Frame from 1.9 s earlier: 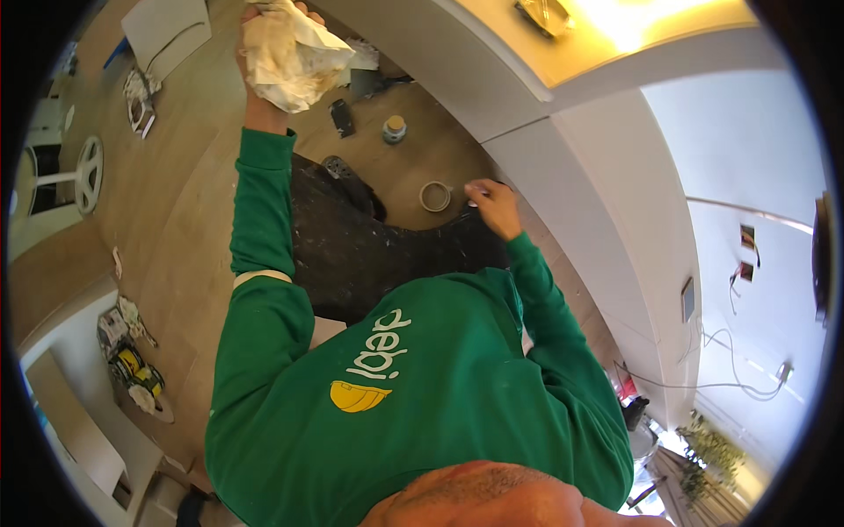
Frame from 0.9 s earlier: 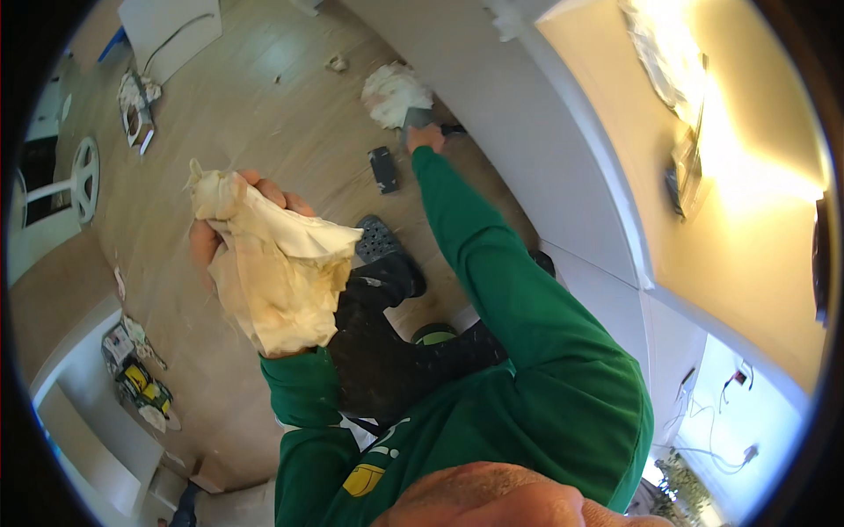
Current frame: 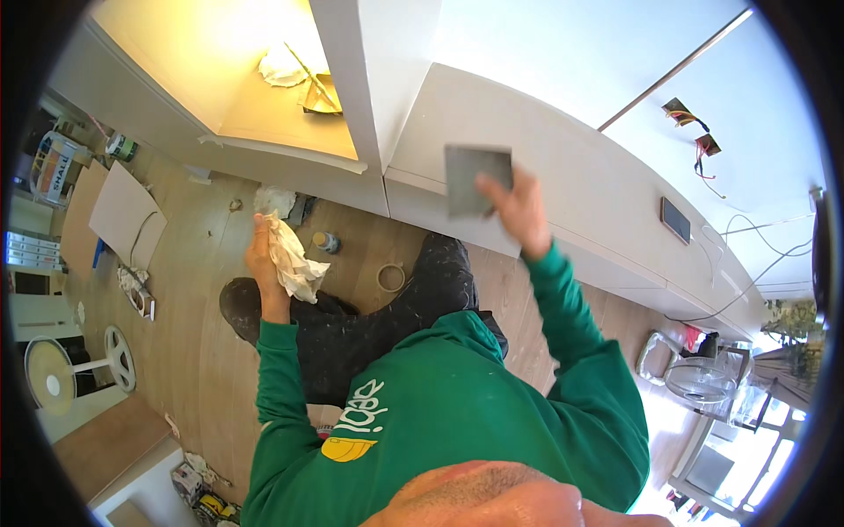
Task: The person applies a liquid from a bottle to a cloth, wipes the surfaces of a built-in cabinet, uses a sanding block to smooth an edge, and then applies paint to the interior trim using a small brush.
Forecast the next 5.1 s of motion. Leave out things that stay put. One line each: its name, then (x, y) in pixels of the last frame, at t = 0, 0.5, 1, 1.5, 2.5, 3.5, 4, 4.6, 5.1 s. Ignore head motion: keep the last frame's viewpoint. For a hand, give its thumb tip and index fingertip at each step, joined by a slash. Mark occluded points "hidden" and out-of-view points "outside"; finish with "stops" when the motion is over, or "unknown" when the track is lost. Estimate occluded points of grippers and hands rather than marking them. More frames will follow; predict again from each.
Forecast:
crumpled stained white cloth: (294, 261) (316, 286) (318, 281) (312, 284) (322, 289) (326, 298) stops
flat gray rectangular scraper: (477, 180) (462, 115) (489, 116) (476, 81) (452, 70) (477, 83) (451, 55) (449, 63) (444, 64)
left hand: (259, 218)/(279, 230) (284, 250)/(301, 253) (281, 247)/(302, 249) (274, 250)/(302, 245) (285, 256)/(312, 251) (291, 268)/(315, 263) (295, 268)/(318, 263) stops
right hand: (472, 183)/(480, 177) (457, 118)/(461, 114) (494, 113)/(498, 114) (473, 78)/(475, 83) (458, 68)/(457, 73) (481, 82)/(483, 84) (465, 64)/(459, 56) (473, 69)/(463, 63) (469, 78)/(459, 73)

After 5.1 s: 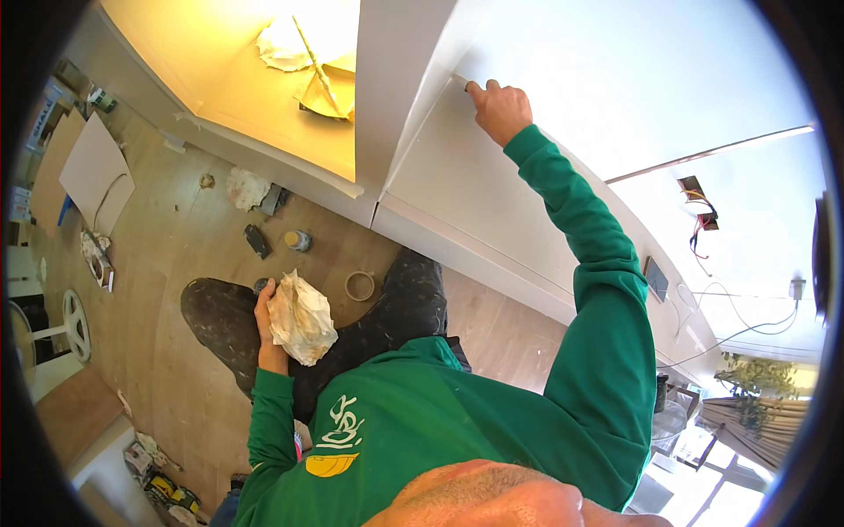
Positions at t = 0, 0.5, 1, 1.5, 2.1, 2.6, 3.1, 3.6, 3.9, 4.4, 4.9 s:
flat gray rectangular scraper: (468, 86) (463, 92) (498, 103) (466, 93) (494, 116) (451, 142) (471, 165) (450, 138) (449, 159) (456, 96) (445, 133)
right hand: (485, 101)/(476, 93) (480, 104)/(474, 99) (501, 93)/(505, 100) (473, 87)/(475, 96) (499, 104)/(499, 115) (455, 132)/(456, 135) (478, 149)/(478, 156) (456, 129)/(461, 129) (456, 149)/(458, 144) (469, 91)/(470, 94) (451, 128)/(454, 125)

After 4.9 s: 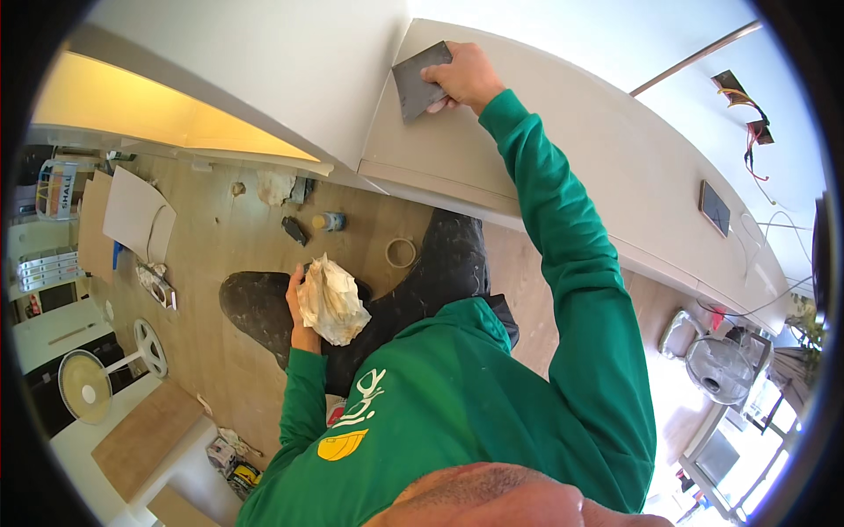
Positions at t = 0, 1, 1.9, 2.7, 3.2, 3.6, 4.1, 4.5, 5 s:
flat gray rectangular scraper: (423, 80) (451, 65) (412, 147) (451, 42) (436, 28) (432, 38) (427, 81) (417, 125) (403, 172)
right hand: (426, 74)/(434, 69) (451, 52)/(457, 61) (413, 133)/(421, 130) (452, 28)/(457, 38) (440, 14)/(444, 23) (434, 23)/(443, 30) (428, 72)/(438, 75) (418, 115)/(427, 116) (405, 161)/(413, 159)

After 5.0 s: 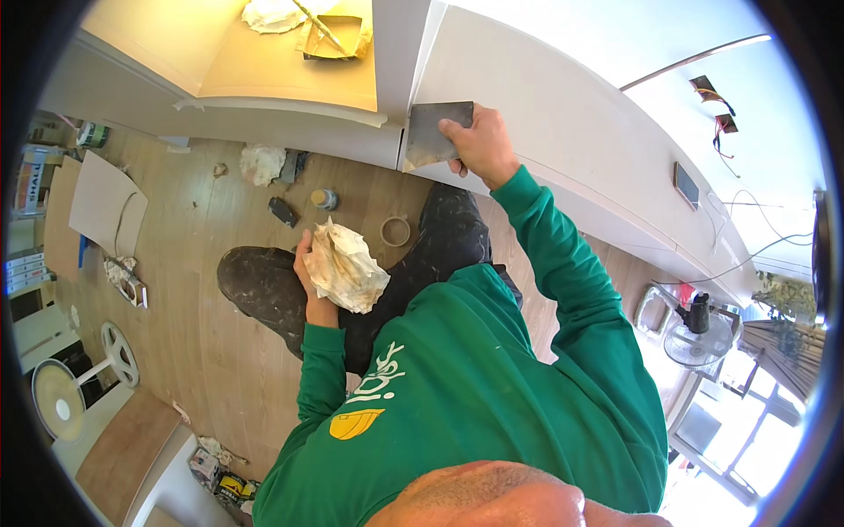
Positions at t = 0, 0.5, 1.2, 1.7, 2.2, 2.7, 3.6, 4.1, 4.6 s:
crumpled stained white cloth: (346, 266) (353, 266) (467, 111) (480, 154) (466, 203) (463, 247) (465, 137) (471, 175) (460, 224)
flat gray rectangular scraper: (438, 134) (497, 49) (462, 36) (462, 57) (456, 88) (448, 122) (468, 43) (460, 60) (451, 93)
left hand: (303, 233)/(330, 228) (318, 225)/(363, 221) (491, 63)/(479, 53) (510, 108)/(447, 82) (495, 166)/(431, 121) (488, 216)/(429, 159) (504, 103)/(449, 71) (500, 140)/(445, 88) (488, 196)/(435, 130)
right hand: (443, 123)/(446, 123) (504, 34)/(505, 41) (469, 22)/(472, 26) (466, 46)/(467, 47) (459, 75)/(459, 73) (450, 107)/(450, 103) (471, 29)/(474, 36) (462, 49)/(467, 49) (455, 81)/(456, 80)

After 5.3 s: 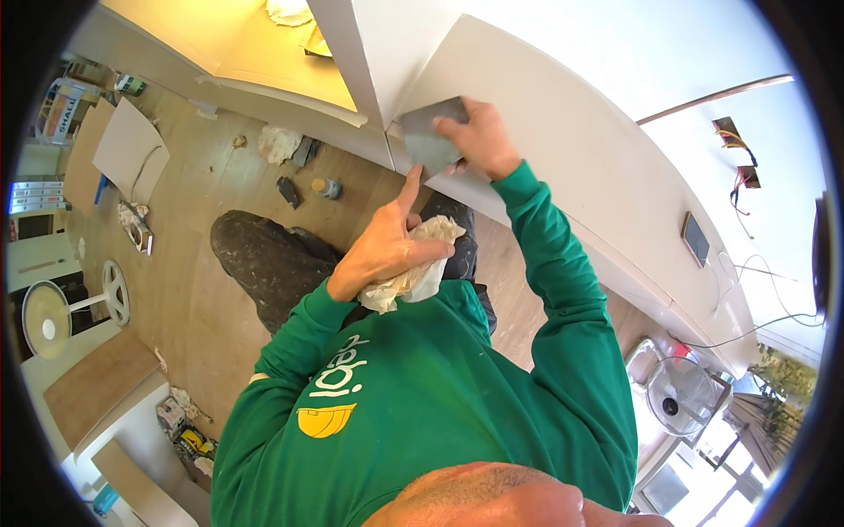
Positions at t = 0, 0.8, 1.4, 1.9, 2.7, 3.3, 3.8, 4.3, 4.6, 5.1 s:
crumpled stained white cloth: (411, 267) (366, 277) (318, 255) (330, 250) (321, 252) (239, 254) (342, 240) (517, 111) (487, 51) (403, 186)
flat gray rectangular scraper: (433, 136) (462, 111) (482, 30) (463, 64) (412, 213) (377, 207) (392, 187) stops
left hand: (443, 247)/(414, 171) (389, 260)/(390, 201) (312, 215)/(320, 224) (322, 212)/(333, 217) (298, 212)/(318, 208) (199, 223)/(222, 223) (322, 211)/(333, 206) (319, 197)/(325, 193) (313, 207)/(317, 209) (325, 208)/(326, 206)
right hand: (443, 117)/(446, 115) (471, 93)/(472, 97) (490, 20)/(490, 27) (469, 55)/(475, 61) (413, 192)/(419, 188) (385, 193)/(388, 200) (358, 227)/(360, 199) (503, 88)/(504, 62) (464, 39)/(470, 27) (402, 187)/(383, 171)

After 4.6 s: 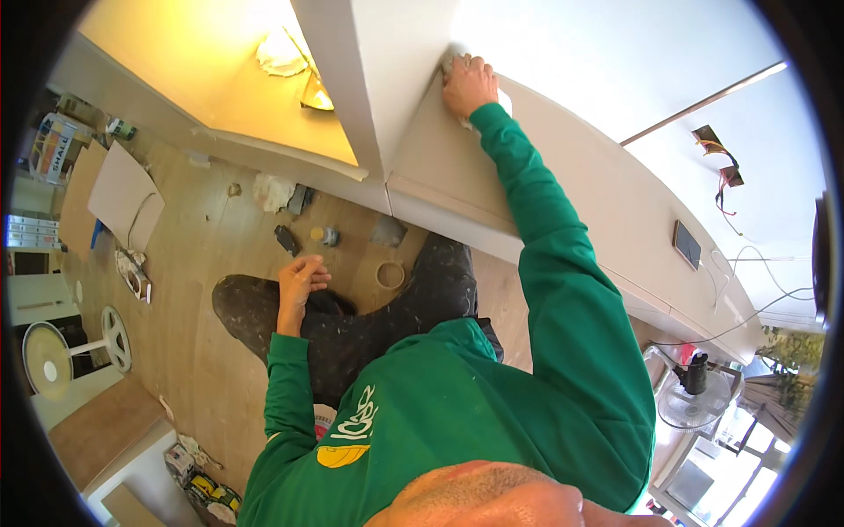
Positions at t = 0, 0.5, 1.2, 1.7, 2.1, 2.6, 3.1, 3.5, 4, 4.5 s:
crumpled stained white cloth: (472, 90) (405, 234) (473, 101) (475, 103) (474, 205) (431, 166) (451, 128) (465, 98) (449, 135) (465, 96)
left hand: (317, 257)/(320, 258) (329, 258)/(329, 255) (335, 258)/(330, 254) (333, 263)/(325, 256) (335, 268)/(327, 257) (337, 270)/(327, 261) (340, 269)/(329, 259) (342, 269)/(330, 259) (347, 269)/(333, 257) (339, 273)/(326, 262)
right hand: (449, 80)/(454, 67) (405, 234)/(385, 220) (446, 98)/(445, 93) (444, 108)/(444, 105) (452, 173)/(449, 148) (427, 165)/(430, 137) (442, 122)/(436, 105) (452, 96)/(446, 85) (435, 128)/(429, 115) (452, 86)/(459, 76)

